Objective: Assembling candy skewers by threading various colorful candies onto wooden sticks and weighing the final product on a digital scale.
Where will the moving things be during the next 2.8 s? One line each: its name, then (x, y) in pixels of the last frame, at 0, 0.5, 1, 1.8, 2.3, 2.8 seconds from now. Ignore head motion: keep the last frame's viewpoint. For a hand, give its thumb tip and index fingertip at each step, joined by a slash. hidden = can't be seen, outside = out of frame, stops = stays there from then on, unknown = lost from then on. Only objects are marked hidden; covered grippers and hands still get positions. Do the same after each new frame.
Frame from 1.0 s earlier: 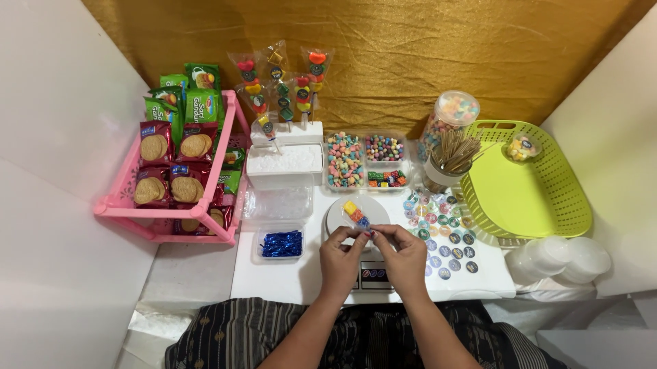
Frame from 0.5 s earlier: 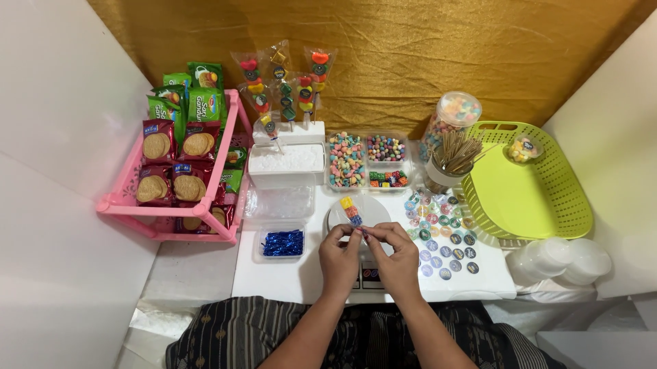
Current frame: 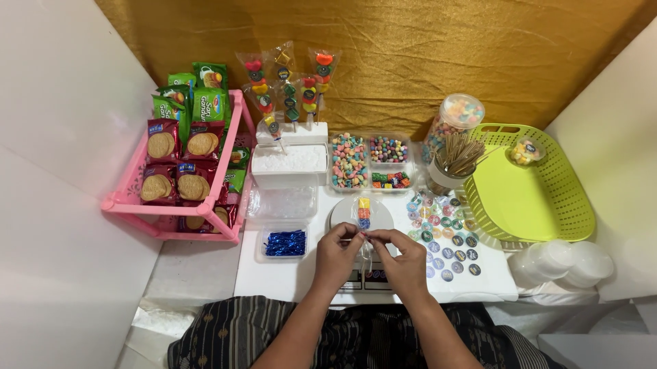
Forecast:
candy skewer in clear wrapper: (364, 216) (369, 218) (368, 221) (377, 231) (372, 236) (367, 241)
left hand: (363, 236)/(363, 238) (371, 241)/(368, 236) (372, 237)/(371, 239) (378, 240)/(369, 238) (355, 230)/(362, 236) (345, 222)/(356, 236)
right hand: (370, 239)/(366, 235) (378, 236)/(374, 234) (378, 236)/(376, 235) (372, 235)/(376, 224) (365, 238)/(367, 229) (367, 247)/(367, 237)

